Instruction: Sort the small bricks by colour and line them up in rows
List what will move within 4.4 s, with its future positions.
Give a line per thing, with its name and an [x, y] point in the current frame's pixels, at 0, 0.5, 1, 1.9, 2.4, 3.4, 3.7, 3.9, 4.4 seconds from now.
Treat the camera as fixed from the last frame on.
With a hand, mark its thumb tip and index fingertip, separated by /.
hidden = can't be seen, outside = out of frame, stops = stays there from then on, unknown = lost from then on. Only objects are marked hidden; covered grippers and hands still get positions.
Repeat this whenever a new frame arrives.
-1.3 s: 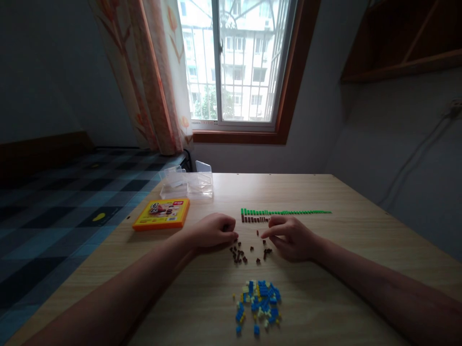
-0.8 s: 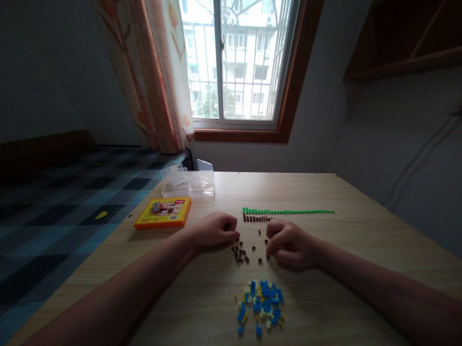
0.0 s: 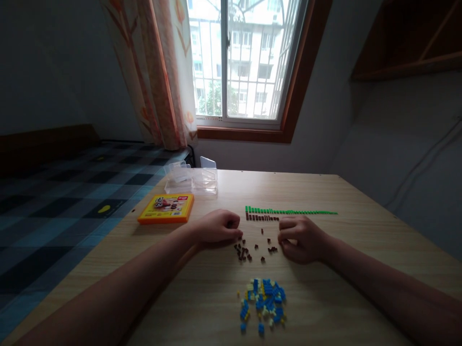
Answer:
thin brown brick: [287, 252] [307, 254] [304, 235] [266, 229] stops
small brown brick: hidden hidden hidden hidden hidden [250, 241] [253, 236] [256, 232] [256, 232]
left hand: [242, 235]/[228, 232] [242, 235]/[228, 232] [242, 234]/[228, 231] [245, 245]/[234, 237] [245, 245]/[235, 237] [240, 237]/[232, 232] [241, 248]/[232, 235] [239, 251]/[232, 236] [233, 242]/[230, 233]
right hand: [286, 243]/[287, 251] [289, 225]/[285, 232] [302, 245]/[298, 249] [276, 229]/[264, 228] [272, 242]/[261, 244] [263, 245]/[250, 241] [269, 237]/[255, 235] [270, 235]/[257, 236] [276, 227]/[263, 234]

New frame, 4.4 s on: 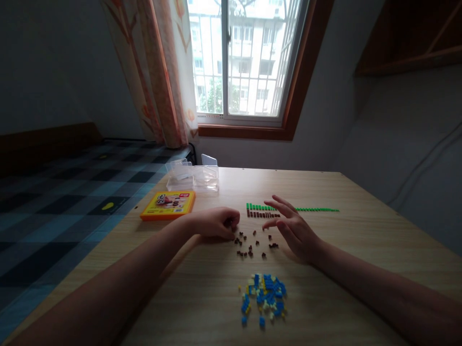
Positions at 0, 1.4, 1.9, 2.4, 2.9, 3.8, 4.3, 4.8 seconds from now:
thin brown brick: [268, 226] [268, 226] [268, 226] [268, 226] [268, 226] [283, 222] [281, 214] [280, 215]
small brown brick: [237, 229] [250, 224] stops
left hand: [234, 239]/[231, 229] [247, 249]/[234, 234] [244, 215]/[231, 225] [237, 204]/[227, 216] stops
right hand: [277, 224]/[264, 230] [278, 222]/[265, 231] [285, 215]/[280, 230] [273, 227]/[268, 228] [271, 226]/[268, 229] [287, 224]/[285, 229] [286, 215]/[281, 216] [285, 215]/[281, 217]

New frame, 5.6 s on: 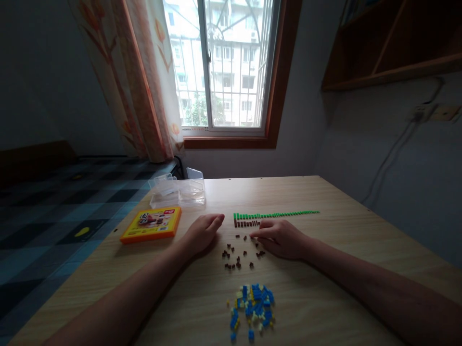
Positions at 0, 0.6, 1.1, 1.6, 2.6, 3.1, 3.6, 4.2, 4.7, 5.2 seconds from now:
thin brown brick: [250, 237] [256, 236] [259, 237] [272, 226] [268, 222] [269, 223] hidden hidden hidden hidden
small brown brick: [245, 237] [245, 237] [245, 237] [245, 237] [245, 237] [245, 237] [245, 238] [256, 236] [256, 236] [267, 242]
left hand: [225, 216]/[215, 230] [222, 215]/[214, 230] [222, 215]/[213, 230] [223, 215]/[215, 231] [223, 216]/[214, 231] [224, 216]/[215, 231] [229, 226]/[224, 235] [230, 238]/[238, 240] [231, 236]/[234, 239] [230, 236]/[233, 238]
right hand: [260, 240]/[251, 240] [261, 236]/[257, 239] [262, 238]/[261, 241] [275, 228]/[272, 232] [271, 221]/[267, 224] [272, 222]/[268, 222] [257, 242]/[246, 240] [258, 236]/[256, 240] [258, 238]/[256, 241] [271, 244]/[267, 246]

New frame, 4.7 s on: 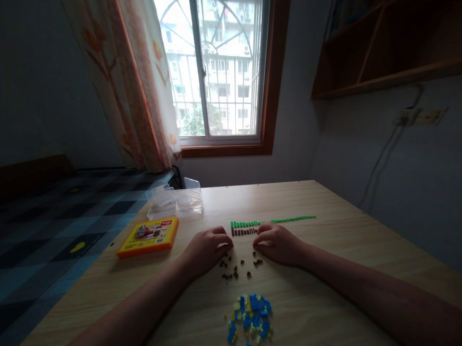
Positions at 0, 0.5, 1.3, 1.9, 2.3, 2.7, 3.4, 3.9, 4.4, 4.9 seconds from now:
small brown brick: [254, 245] [265, 250] [275, 251] [278, 245] [278, 248] [276, 245] [269, 227] [268, 228] [268, 228] hidden
right hand: [257, 247]/[255, 250] [270, 252]/[266, 255] [280, 260]/[277, 255] [283, 249]/[279, 251] [291, 250]/[280, 248] [281, 251]/[282, 258] [273, 227]/[268, 228] [273, 228]/[267, 229] [273, 229]/[267, 230] [263, 241]/[253, 240]

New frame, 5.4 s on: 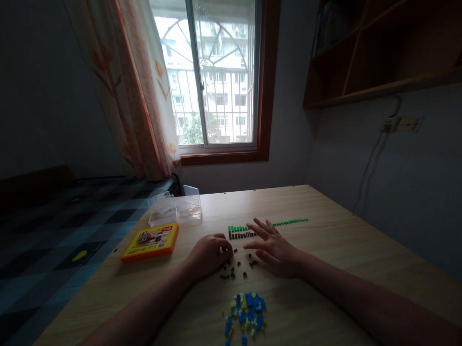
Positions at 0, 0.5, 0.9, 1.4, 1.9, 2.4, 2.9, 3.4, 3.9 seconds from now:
small brown brick: [235, 250] [238, 248] [254, 247] [269, 238] [273, 235] [268, 232] stops
left hand: [229, 253]/[232, 256] [228, 251]/[240, 251] [223, 249]/[236, 249] [223, 243]/[234, 242] [225, 240]/[232, 236] [225, 240]/[232, 236] [226, 241]/[232, 237] [226, 242]/[233, 239] [223, 246]/[228, 247]
right hand: [255, 253]/[244, 249] [253, 254]/[242, 246] [260, 248]/[254, 248] [270, 237]/[272, 239] [278, 232]/[275, 235] [272, 233]/[267, 234] [270, 232]/[265, 232] [271, 233]/[265, 232] [263, 255]/[250, 253]

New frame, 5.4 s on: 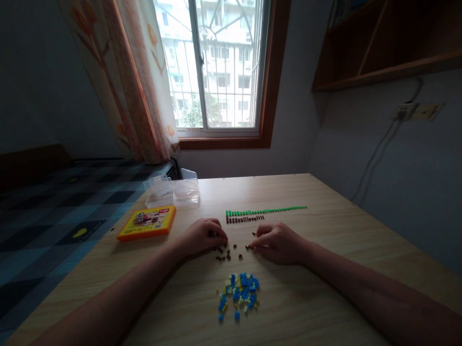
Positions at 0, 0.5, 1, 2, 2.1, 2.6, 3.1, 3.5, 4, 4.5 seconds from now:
small brown brick: [226, 242] [227, 231] [243, 234] stops
small brown brick: [247, 248] [247, 248] [247, 248] [247, 248] [247, 248] [247, 247] [251, 245] [253, 240] hidden hidden
small brown brick: hidden hidden hidden hidden hidden hidden hidden [219, 244] [227, 238] [237, 240]
left hand: [228, 242]/[228, 243] [225, 231]/[228, 235] [218, 235]/[232, 235] [224, 234]/[236, 237] [224, 234]/[234, 237] [221, 242]/[223, 240] [222, 243]/[222, 241] [220, 249]/[220, 244] [228, 236]/[222, 236] [231, 237]/[221, 238]
right hand: [257, 250]/[250, 250] [253, 243]/[244, 236] [257, 240]/[248, 235] [258, 241]/[247, 235] [258, 240]/[248, 235] [255, 251]/[247, 250] [253, 245]/[253, 250] [259, 239]/[253, 243] [255, 246]/[243, 238] [251, 251]/[238, 239]

